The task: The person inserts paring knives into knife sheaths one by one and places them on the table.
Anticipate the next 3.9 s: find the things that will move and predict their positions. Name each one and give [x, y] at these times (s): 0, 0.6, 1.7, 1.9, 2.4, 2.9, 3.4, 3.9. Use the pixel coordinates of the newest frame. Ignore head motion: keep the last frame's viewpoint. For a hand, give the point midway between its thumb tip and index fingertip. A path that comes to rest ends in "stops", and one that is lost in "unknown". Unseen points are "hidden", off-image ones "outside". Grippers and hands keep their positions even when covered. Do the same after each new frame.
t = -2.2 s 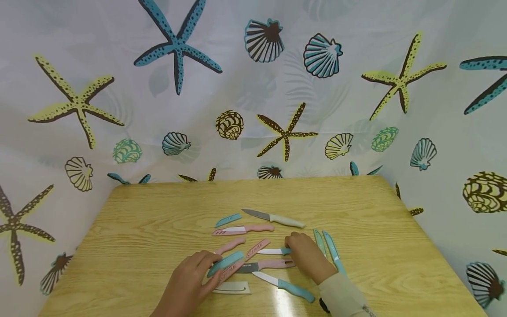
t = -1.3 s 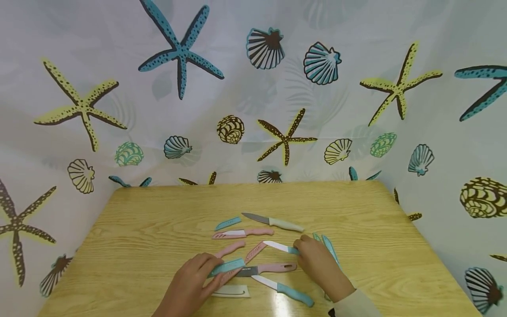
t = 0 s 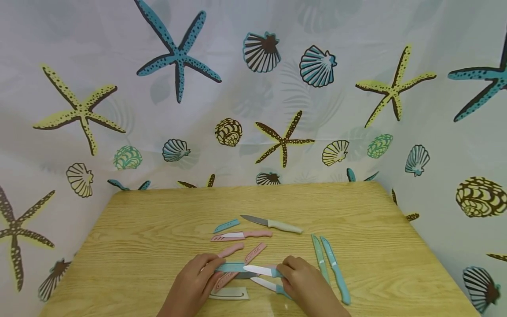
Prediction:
blue paring knife with white blade: [273, 272] [270, 277] [264, 278] [265, 277] [290, 257] [343, 254] [350, 268] [348, 268]
blue knife sheath: [229, 268] [238, 275] [245, 277] [246, 276] [271, 249] [329, 236] [340, 249] [340, 249]
left hand: [229, 261] [235, 267] [243, 271] [243, 269] [233, 262] [226, 247] [229, 238] [229, 229]
right hand: [281, 270] [277, 272] [271, 273] [272, 271] [297, 258] [344, 257] [350, 273] [345, 266]

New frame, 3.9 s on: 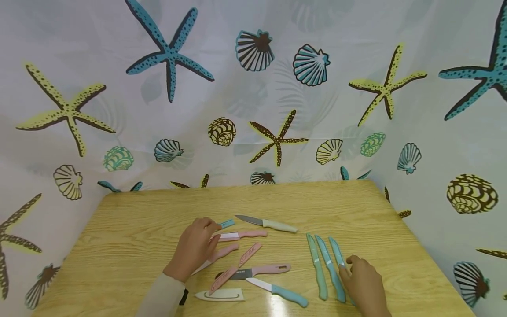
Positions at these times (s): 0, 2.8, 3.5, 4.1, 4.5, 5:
blue knife sheath: [225, 225] [226, 219] [218, 228] [209, 258] [213, 267] [221, 279]
left hand: [224, 230] [222, 221] [219, 228] [211, 256] [215, 263] [221, 276]
right hand: [340, 264] outside [293, 303] [290, 290] [288, 287] [282, 289]

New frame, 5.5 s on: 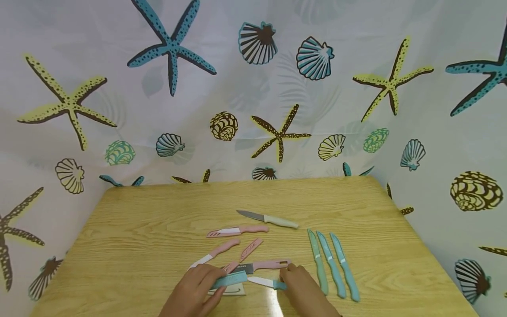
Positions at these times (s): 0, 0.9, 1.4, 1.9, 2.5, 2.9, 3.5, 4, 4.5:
blue knife sheath: [230, 280] [224, 262] [224, 261] [223, 262] [229, 266] [232, 268] [239, 272] [253, 277] [253, 280]
left hand: [230, 273] [224, 258] [223, 257] [223, 259] [230, 264] [231, 264] [239, 265] [250, 270] [251, 272]

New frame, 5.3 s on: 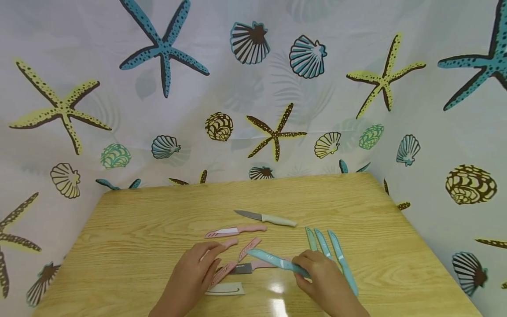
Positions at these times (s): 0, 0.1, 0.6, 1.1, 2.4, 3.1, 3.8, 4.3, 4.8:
blue paring knife with white blade: [288, 265] [298, 258] [348, 252] [359, 259] [356, 262] [354, 261] [355, 265] stops
blue knife sheath: [265, 256] [275, 246] [331, 231] [346, 239] [347, 243] stops
pink slotted knife sheath: [222, 274] [222, 274] [222, 274] [224, 271] [227, 269] [223, 262] [204, 253] [203, 260] [197, 264]
left hand: [228, 248] [220, 249] [216, 261] [227, 266] [224, 269] [224, 260] [206, 253] [205, 258] [198, 261]
right hand: [293, 265] [303, 261] [350, 254] [359, 262] [352, 256] [343, 254] [313, 247] [268, 246] [235, 248]

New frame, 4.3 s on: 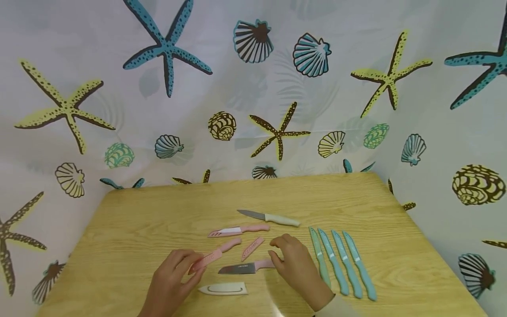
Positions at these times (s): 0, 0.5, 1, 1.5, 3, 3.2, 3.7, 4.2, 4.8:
pink paring knife with white blade: [222, 250] [222, 250] [216, 252] [216, 253] [233, 250] [238, 250] [246, 254] [254, 262] [255, 273]
right hand: [272, 246] [238, 248] [228, 246] [223, 249] [246, 248] [250, 250] [257, 254] [265, 263] [266, 272]

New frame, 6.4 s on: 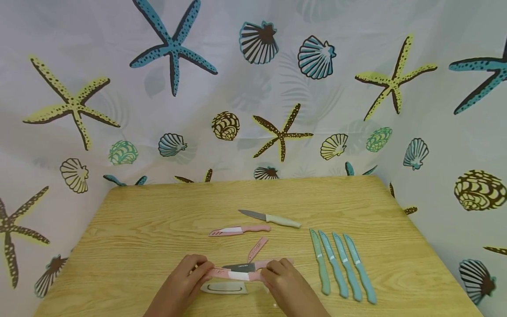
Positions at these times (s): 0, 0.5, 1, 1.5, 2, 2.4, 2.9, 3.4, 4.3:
pink paring knife with white blade: [253, 276] [249, 276] [250, 277] [270, 267] [356, 262] [376, 266] [373, 269] stops
pink slotted knife sheath: [217, 274] [230, 273] [232, 276] [249, 262] [340, 235] [364, 243] [362, 250] stops
left hand: [218, 266] [230, 266] [232, 268] [240, 255] [245, 251] [248, 248] [251, 246] [257, 244] [260, 246]
right hand: [264, 275] [261, 274] [262, 274] [283, 267] [353, 260] [375, 268] [372, 275] [368, 262] [336, 279]

